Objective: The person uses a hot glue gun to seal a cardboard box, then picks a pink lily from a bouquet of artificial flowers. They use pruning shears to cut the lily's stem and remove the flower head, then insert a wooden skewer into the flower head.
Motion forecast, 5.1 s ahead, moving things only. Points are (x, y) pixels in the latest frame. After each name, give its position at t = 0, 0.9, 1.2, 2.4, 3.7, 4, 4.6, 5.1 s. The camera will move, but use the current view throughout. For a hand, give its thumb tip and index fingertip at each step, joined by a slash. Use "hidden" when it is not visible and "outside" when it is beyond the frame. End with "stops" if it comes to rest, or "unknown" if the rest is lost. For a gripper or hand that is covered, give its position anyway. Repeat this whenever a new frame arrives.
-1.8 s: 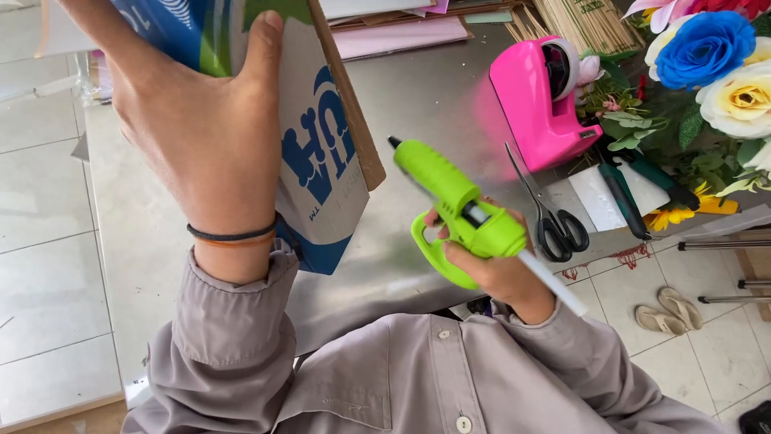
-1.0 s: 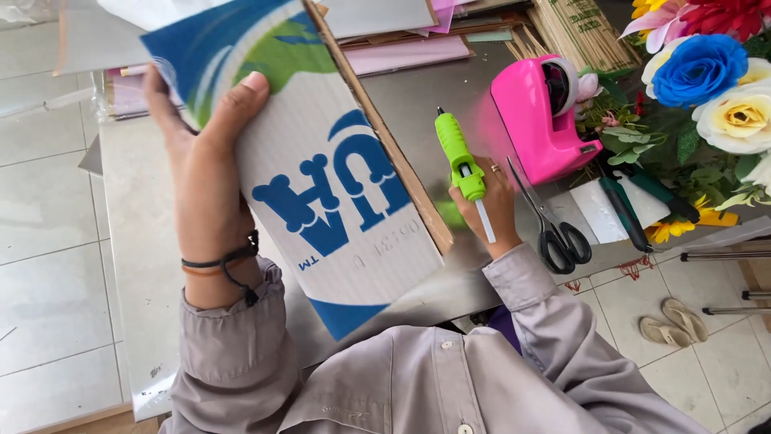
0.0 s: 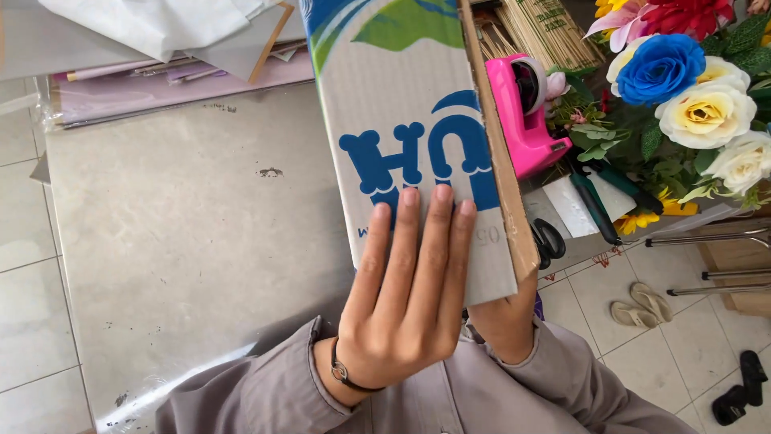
blue and white cardboard box: (416, 145) (410, 167) (418, 157) (583, 185) (307, 185) (299, 206) (350, 261) (305, 269)
left hand: (453, 248)/(465, 203) (449, 276)/(458, 217) (451, 284)/(467, 238) (451, 294)/(414, 272) (307, 247)/(255, 228) (296, 268)/(236, 254) (333, 367)/(247, 337) (282, 368)/(206, 330)
right hand: (419, 269)/(434, 208) (454, 274)/(491, 202) (526, 249)/(489, 187) (507, 281)/(513, 223) (399, 216)/(411, 166) (385, 221)/(407, 164) (399, 270)/(388, 240) (363, 269)/(354, 248)

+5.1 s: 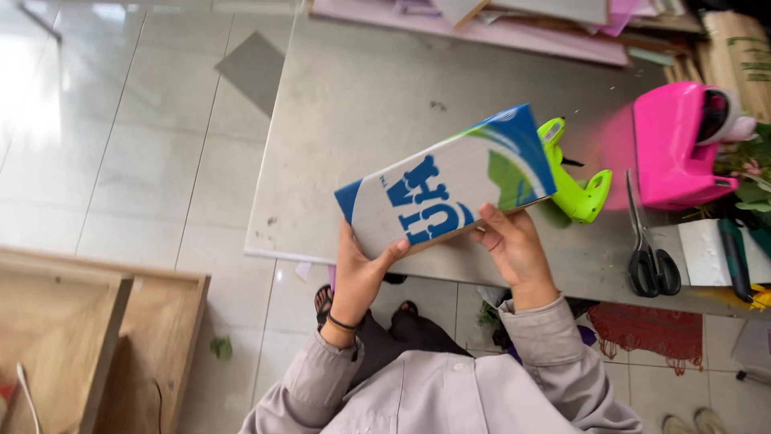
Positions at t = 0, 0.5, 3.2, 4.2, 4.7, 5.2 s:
blue and white cardboard box: (446, 181) (410, 150) (391, 123) stops
green hot glue gun: (569, 181) (569, 181) (366, 181) (278, 165) (156, 194) (168, 189)
black power cord: hidden hidden (196, 249) (244, 247) hidden hidden
left hand: (410, 237)/(355, 193) (380, 191)/(339, 153) (188, 256)/(203, 245) (243, 248)/(257, 244) unknown
right hand: (489, 204)/(485, 188) (435, 165)/(439, 163) (378, 211)/(357, 181) (225, 209)/(276, 187) (151, 254)/(185, 206) (152, 223)/(186, 196)

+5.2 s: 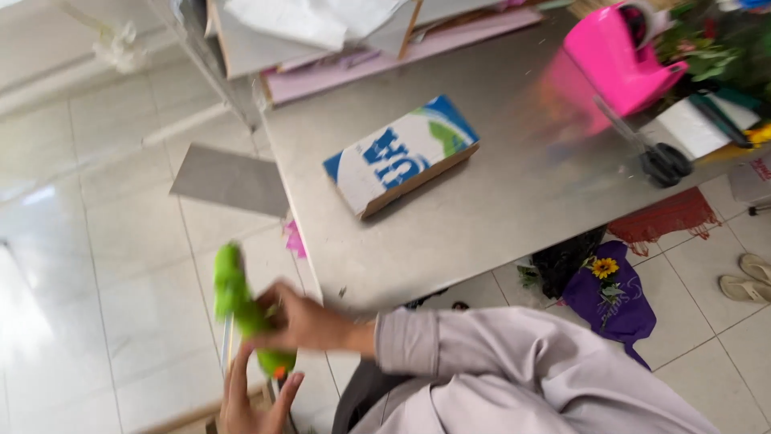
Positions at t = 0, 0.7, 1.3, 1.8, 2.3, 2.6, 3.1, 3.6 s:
green hot glue gun: (247, 311) (227, 376) (190, 402) (156, 426) outside outside (179, 426) (156, 388)
black power cord: hidden (327, 399) (286, 372) (251, 350) (266, 350) (267, 338) (278, 339) (318, 410)
left hand: (297, 378)/(245, 337) (241, 379)/(232, 362) unknown
right hand: (252, 348)/(258, 310) (268, 398)/(251, 360) (329, 377)/(313, 363) (253, 366)/(263, 358) (256, 356)/(263, 347) (266, 351)/(263, 334) (278, 341)/(278, 335) (274, 341)/(287, 357)

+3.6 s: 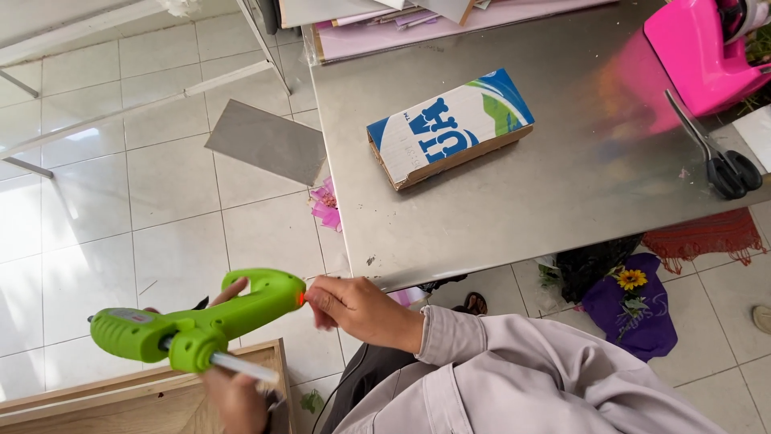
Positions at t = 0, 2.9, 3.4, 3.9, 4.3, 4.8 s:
green hot glue gun: (199, 323) hidden hidden outside outside (186, 420)
black power cord: (349, 368) hidden outside outside outside hidden
right hand: (309, 297)/(319, 314) (365, 355)/(354, 334) (370, 351)/(361, 335) (370, 347)/(366, 333) (380, 352)/(374, 336) (383, 357)/(371, 338)

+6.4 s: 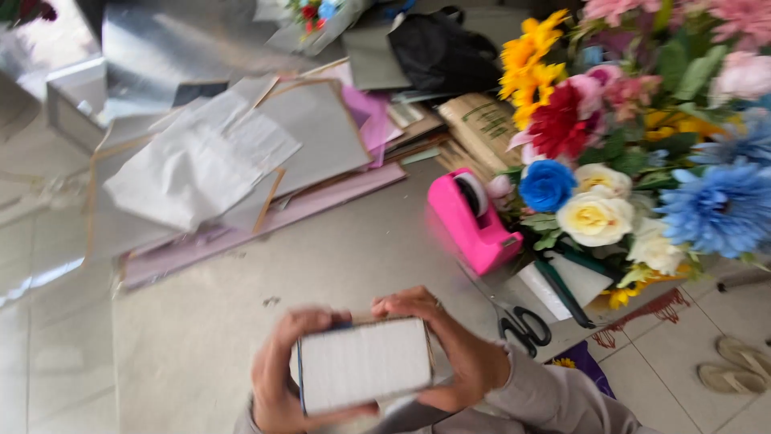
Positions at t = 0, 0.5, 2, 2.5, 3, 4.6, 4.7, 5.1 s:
blue and white cardboard box: (364, 364) (413, 326) (367, 281) stops
left hand: (374, 415)/(325, 319) (423, 344)/(365, 320) unknown
right hand: (413, 395)/(390, 309) (475, 266)/(411, 292) (437, 275)/(416, 267) (730, 359)/(678, 319) outside (713, 176)/(704, 149) (705, 189)/(706, 158) outside

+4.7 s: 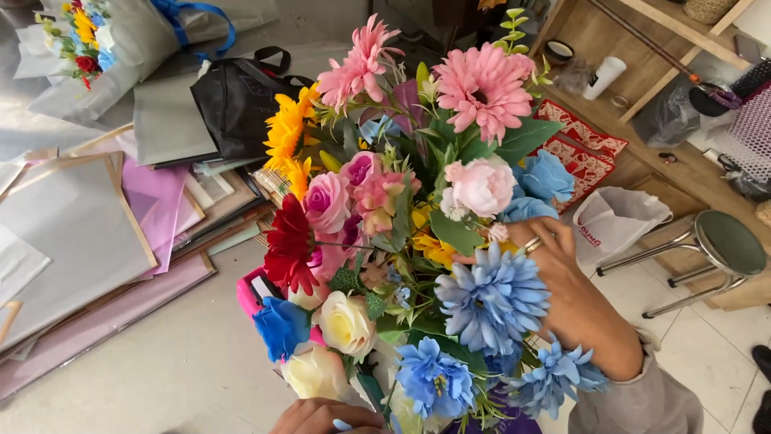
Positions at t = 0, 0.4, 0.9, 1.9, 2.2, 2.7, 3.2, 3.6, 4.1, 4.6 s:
pink lily stem: (406, 104) (406, 104) (406, 104) (406, 104) (406, 104) (406, 104) (406, 104) (378, 82) (447, 169) (386, 69)
left hand: outside/(385, 419) outside/(433, 433) outside outside/(443, 417) outside (283, 306)/(256, 237) (253, 264)/(269, 219) (155, 321)/(193, 294) (261, 276)/(285, 260) (350, 297)/(348, 223)
right hand: (497, 278)/(494, 242) (578, 295)/(552, 273) (529, 355)/(486, 352) (511, 375)/(501, 362) outside (604, 394)/(572, 338) (414, 67)/(409, 43) (446, 78)/(429, 71) (476, 206)/(491, 208) (446, 81)/(437, 84)

